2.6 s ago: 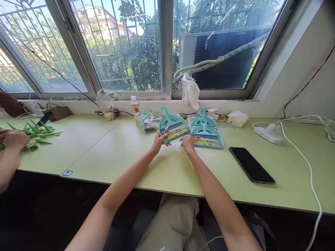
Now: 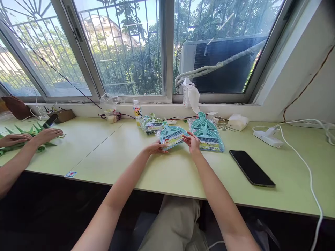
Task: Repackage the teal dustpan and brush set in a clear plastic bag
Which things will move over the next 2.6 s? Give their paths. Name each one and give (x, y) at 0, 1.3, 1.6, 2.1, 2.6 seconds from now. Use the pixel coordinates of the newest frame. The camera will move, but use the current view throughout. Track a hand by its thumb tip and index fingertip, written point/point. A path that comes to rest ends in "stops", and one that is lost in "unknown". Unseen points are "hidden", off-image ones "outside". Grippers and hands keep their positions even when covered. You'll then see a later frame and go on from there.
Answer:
teal dustpan and brush set in clear bag: (172, 136) (170, 133) (173, 131) (171, 129) (171, 128)
left hand: (168, 146)/(169, 144) (164, 141)/(166, 140) (163, 136)/(168, 138) (164, 134)/(163, 135) (164, 133)/(162, 134)
right hand: (188, 138)/(187, 133) (181, 138)/(183, 135) (185, 137)/(187, 134) (180, 137)/(185, 133) (180, 134)/(182, 133)

